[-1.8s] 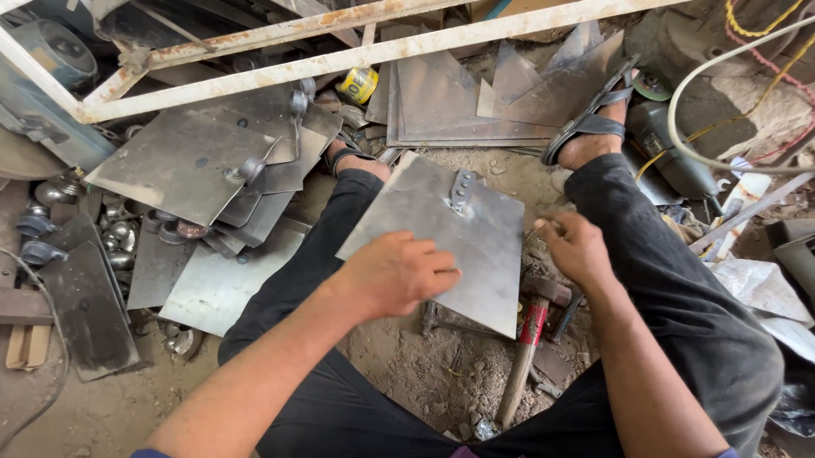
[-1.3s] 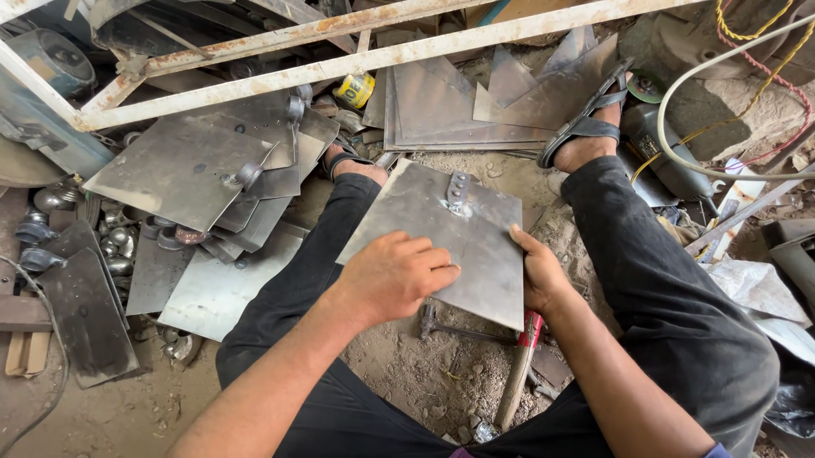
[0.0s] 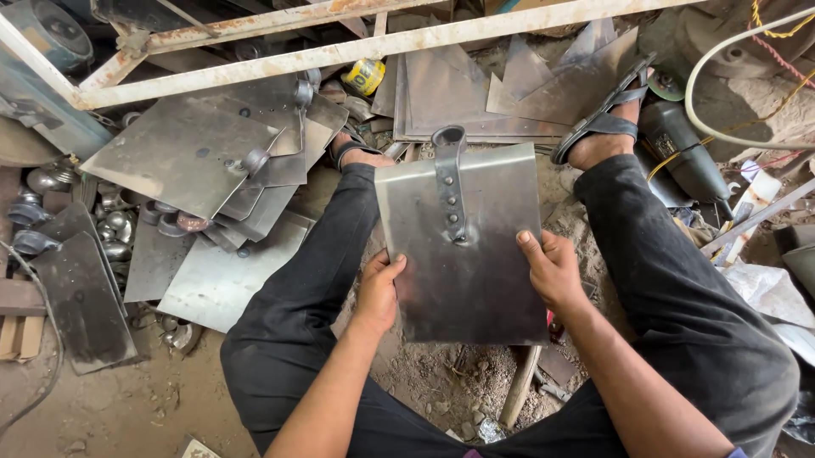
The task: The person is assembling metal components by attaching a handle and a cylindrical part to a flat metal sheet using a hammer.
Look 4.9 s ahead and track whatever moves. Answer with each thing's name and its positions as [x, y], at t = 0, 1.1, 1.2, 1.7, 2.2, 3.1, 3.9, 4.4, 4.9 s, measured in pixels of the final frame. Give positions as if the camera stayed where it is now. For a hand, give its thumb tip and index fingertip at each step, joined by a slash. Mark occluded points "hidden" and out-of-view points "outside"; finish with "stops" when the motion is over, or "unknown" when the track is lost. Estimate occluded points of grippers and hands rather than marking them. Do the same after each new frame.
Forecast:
metal sheet with riveted ring handle: [461, 248] [429, 285] [394, 299] [360, 308] [360, 312] [398, 296] [478, 293] [594, 354] outside
left hand: [402, 257]/[408, 254] [400, 251]/[430, 256] [396, 273]/[410, 276] [362, 275]/[402, 279] [369, 284]/[410, 289] [396, 279]/[433, 275] [408, 257]/[423, 265] [416, 263]/[435, 272] [395, 258]/[408, 261]
right hand: [523, 233]/[511, 244] [475, 306]/[453, 288] [462, 311]/[452, 290] [474, 328]/[474, 318] [474, 336]/[469, 324] [481, 306]/[464, 303] [521, 304]/[518, 288] [697, 394]/[693, 368] [655, 59]/[600, 54]

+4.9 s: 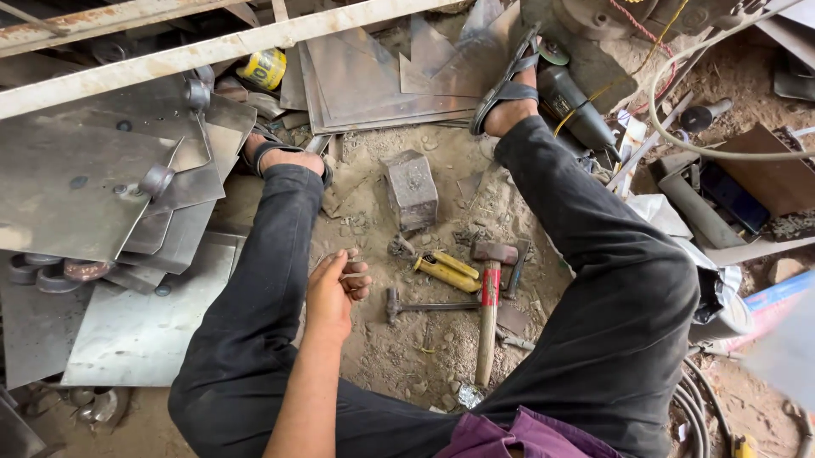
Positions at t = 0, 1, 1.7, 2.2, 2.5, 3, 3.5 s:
left hand: [341, 255]/[354, 254] [350, 258]/[358, 260] [349, 252]/[354, 264] [361, 252]/[360, 245] [337, 245]/[333, 237] [339, 246]/[342, 238] [326, 249]/[317, 237]
right hand: [534, 36]/[489, 36] [523, 57]/[479, 55] [681, 258]/[669, 247] [424, 283]/[421, 246] [428, 297]/[425, 282] stops

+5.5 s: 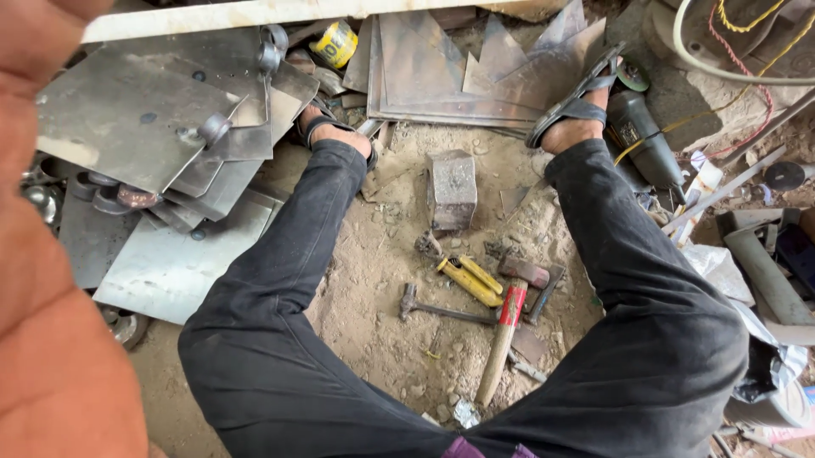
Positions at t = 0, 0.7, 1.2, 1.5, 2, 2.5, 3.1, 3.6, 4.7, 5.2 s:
metal sheet with welded ring handle: [134, 121] [134, 121] [134, 121] [134, 121] [134, 121] [134, 121] [134, 121] [134, 121] [97, 160] [101, 158]
left hand: [195, 188]/[190, 146] [109, 165]/[108, 117] [122, 177]/[120, 130] [120, 171]/[114, 126] [130, 168]/[121, 125] [164, 172]/[152, 132] unknown
right hand: outside/[790, 2] [619, 70]/[570, 68] [618, 64]/[560, 64] [615, 68]/[561, 78] [612, 71]/[561, 70] [590, 70]/[548, 75] [625, 210]/[597, 186] [502, 324]/[507, 308] [466, 365]/[459, 330] [467, 364]/[462, 331]

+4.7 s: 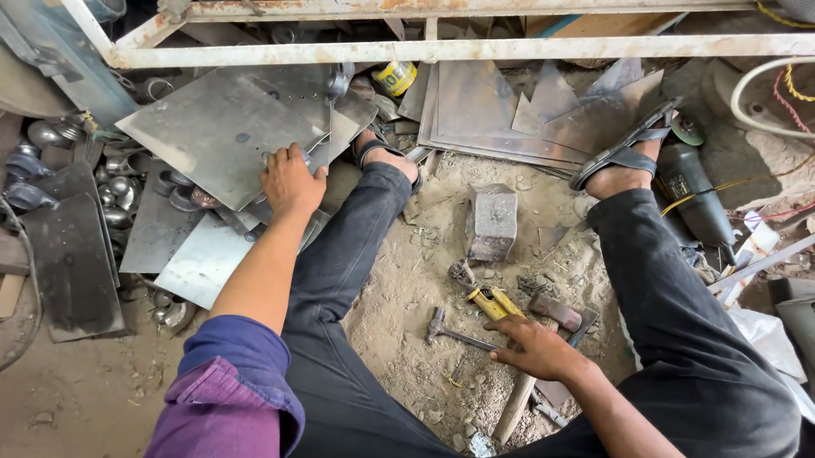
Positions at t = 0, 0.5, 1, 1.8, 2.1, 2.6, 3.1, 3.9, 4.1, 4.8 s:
metal sheet with welded ring handle: [219, 137] [223, 137] [222, 134] [244, 142] [203, 175] [38, 320] [159, 380] [171, 365] stops
metal sheet with welded ring handle: [280, 89] [280, 89] [280, 89] [280, 89] [280, 89] [280, 89] [280, 89] [280, 89] [280, 89] [252, 106]
left hand: [324, 170]/[297, 149] [323, 163]/[295, 149] [322, 160]/[294, 152] [268, 155]/[236, 150] [217, 173]/[198, 171] [226, 182]/[208, 178] [243, 275]/[229, 268] [287, 192]/[274, 182] [309, 184]/[298, 174] [365, 103]/[343, 81]

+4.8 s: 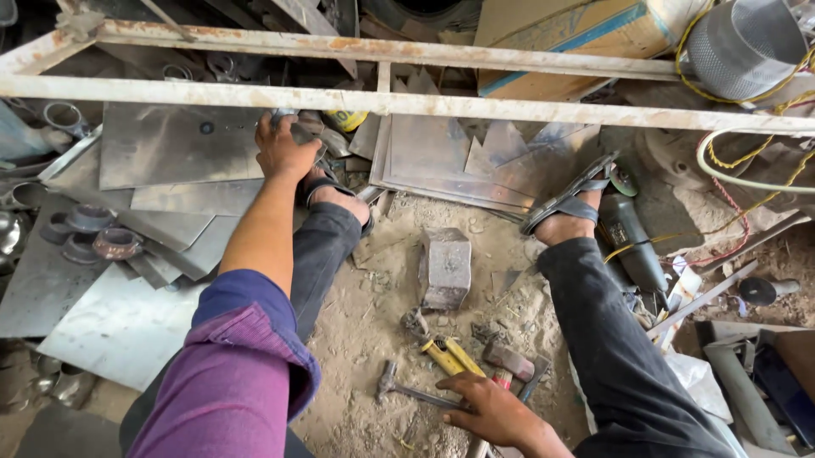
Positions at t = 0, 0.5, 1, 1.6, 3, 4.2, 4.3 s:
metal sheet with welded ring handle: [186, 140] [211, 151] [275, 180] [420, 252] [463, 270] [486, 245] [487, 246]
left hand: [316, 141]/[293, 117] [307, 153]/[288, 123] [261, 146]/[250, 147] [341, 184]/[344, 201] [442, 330]/[426, 307] [416, 276]/[408, 247] [414, 279]/[406, 245]
right hand: [447, 420]/[440, 384] [454, 415]/[448, 382] [450, 414]/[443, 377] [454, 421]/[447, 381] [460, 420]/[453, 379] [502, 365]/[501, 341] [506, 361]/[504, 339]

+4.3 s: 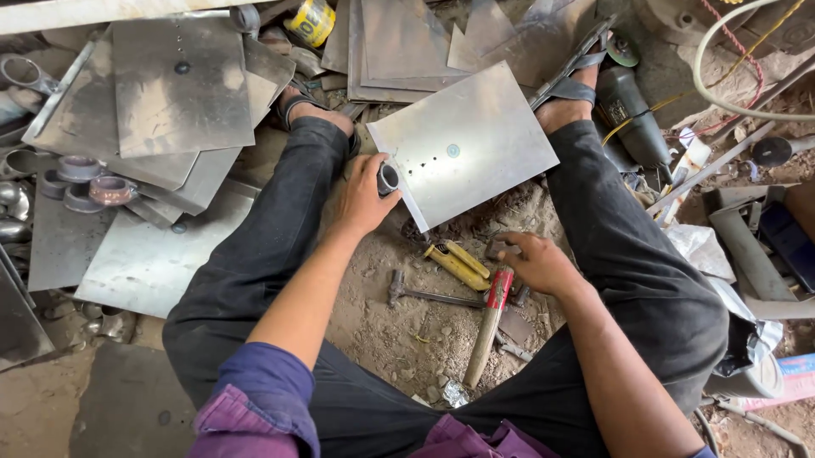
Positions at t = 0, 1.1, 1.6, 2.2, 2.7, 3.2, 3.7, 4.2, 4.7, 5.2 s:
flat steel chisel: [521, 294] [539, 268] [538, 273] [484, 235] [493, 189] [471, 170] [483, 142] [457, 157] [447, 161] [450, 160]
left hand: [398, 193]/[385, 159] [392, 235]/[380, 236] [389, 228]/[385, 228] [401, 208]/[376, 162] [414, 215]/[390, 190] [414, 219]/[396, 188] [413, 216]/[390, 187] [416, 215]/[387, 199] stops
right hand: [497, 257]/[495, 239] [519, 288]/[536, 281] [520, 284]/[533, 301] [499, 249]/[505, 237] [510, 186]/[527, 174] [479, 166]/[499, 150] [481, 145]/[502, 120] [470, 147]/[488, 120] [460, 152]/[477, 124] [459, 153]/[474, 124]

